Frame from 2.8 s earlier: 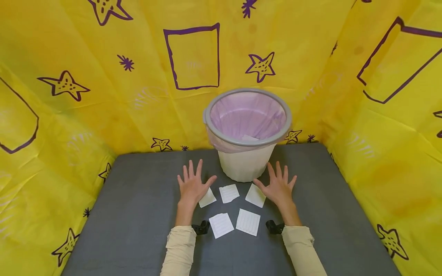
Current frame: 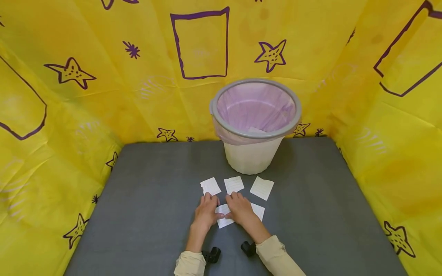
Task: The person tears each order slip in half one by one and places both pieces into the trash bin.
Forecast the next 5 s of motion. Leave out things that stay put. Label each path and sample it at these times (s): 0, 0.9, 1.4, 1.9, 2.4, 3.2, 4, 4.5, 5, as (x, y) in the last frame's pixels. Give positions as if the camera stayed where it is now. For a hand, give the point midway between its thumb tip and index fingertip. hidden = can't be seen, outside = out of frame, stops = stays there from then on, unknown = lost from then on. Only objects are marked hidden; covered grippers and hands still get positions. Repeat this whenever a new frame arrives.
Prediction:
white paper order slip: (224, 216) (227, 184) (234, 181) (223, 175) (195, 177) (178, 160) (213, 106) hidden hidden
torn half of paper slip: hidden hidden hidden (239, 178) (268, 177) (304, 157) (295, 106) hidden hidden
left hand: (218, 213) (222, 181) (225, 170) (219, 166) (188, 168) (174, 156) (212, 98) (251, 90) (228, 91)
right hand: (224, 211) (227, 180) (231, 172) (239, 167) (267, 168) (302, 151) (293, 96) (258, 92) (285, 89)

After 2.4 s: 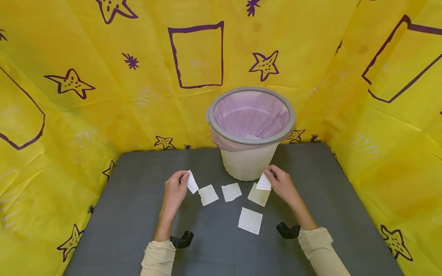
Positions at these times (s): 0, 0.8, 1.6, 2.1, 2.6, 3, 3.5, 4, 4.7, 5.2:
white paper order slip: (192, 182) (176, 166) (209, 113) hidden hidden hidden hidden hidden hidden hidden
torn half of paper slip: (264, 182) (299, 162) (288, 112) hidden hidden hidden hidden hidden hidden hidden
left hand: (185, 174) (172, 163) (209, 105) (245, 97) (224, 99) unknown
right hand: (264, 173) (297, 155) (286, 103) (252, 99) (278, 96) (304, 95) (326, 101) (320, 125) (284, 177) (265, 193)

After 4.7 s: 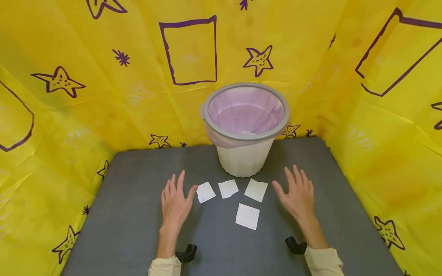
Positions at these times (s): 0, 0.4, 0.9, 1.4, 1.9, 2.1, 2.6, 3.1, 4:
white paper order slip: (247, 216) (247, 216) (247, 216) (247, 216) (245, 216) (245, 217) (247, 217) (247, 205) (246, 181)
left hand: (184, 176) (206, 193) (229, 200) (235, 210) (240, 211) (240, 212) (241, 214) (241, 199) (239, 172)
right hand: (280, 173) (261, 189) (245, 200) (245, 211) (246, 218) (245, 219) (244, 211) (245, 198) (246, 172)

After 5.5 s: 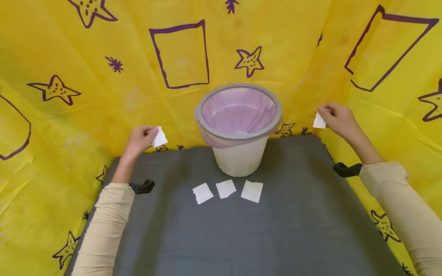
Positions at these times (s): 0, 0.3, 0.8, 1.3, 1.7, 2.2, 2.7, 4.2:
white paper order slip: (159, 138) (174, 117) (226, 119) hidden hidden hidden hidden hidden
torn half of paper slip: (319, 120) (307, 115) (260, 116) hidden hidden hidden hidden hidden
left hand: (155, 131) (171, 106) (221, 98) (209, 94) (176, 101) (169, 135) (197, 190) (198, 189)
right hand: (318, 112) (303, 102) (257, 95) (253, 96) (287, 94) (299, 123) unknown

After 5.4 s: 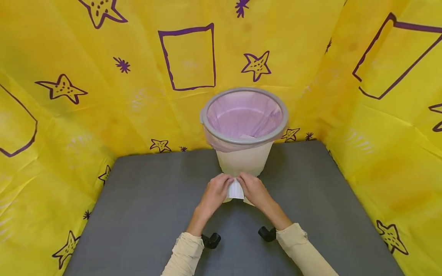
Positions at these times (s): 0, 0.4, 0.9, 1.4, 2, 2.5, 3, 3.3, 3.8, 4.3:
white paper order slip: (235, 189) (241, 171) (246, 160) (221, 151) (195, 168) (185, 131) hidden hidden hidden hidden
torn half of paper slip: hidden hidden hidden (262, 154) (294, 152) (304, 126) hidden hidden hidden hidden
left hand: (231, 182) (235, 161) (238, 147) (219, 141) (193, 158) (183, 125) (230, 101) (230, 107) (186, 112) (177, 151)
right hand: (235, 181) (243, 160) (247, 147) (257, 142) (287, 143) (298, 118) (256, 100) (252, 106) (291, 105) (303, 139)

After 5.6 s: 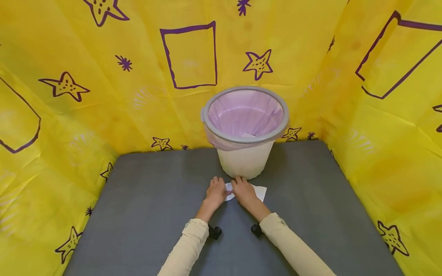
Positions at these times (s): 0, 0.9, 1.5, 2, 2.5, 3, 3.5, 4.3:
white paper order slip: (229, 191) (236, 187) (245, 165) (244, 160) (215, 174) (188, 162) (185, 115) hidden
torn half of paper slip: hidden hidden hidden hidden (270, 164) (298, 146) (311, 106) hidden
left hand: (224, 191) (234, 180) (239, 159) (236, 154) (216, 168) (188, 160) (185, 114) (217, 106)
right hand: (231, 188) (235, 181) (243, 159) (245, 155) (266, 162) (296, 144) (305, 105) (265, 105)

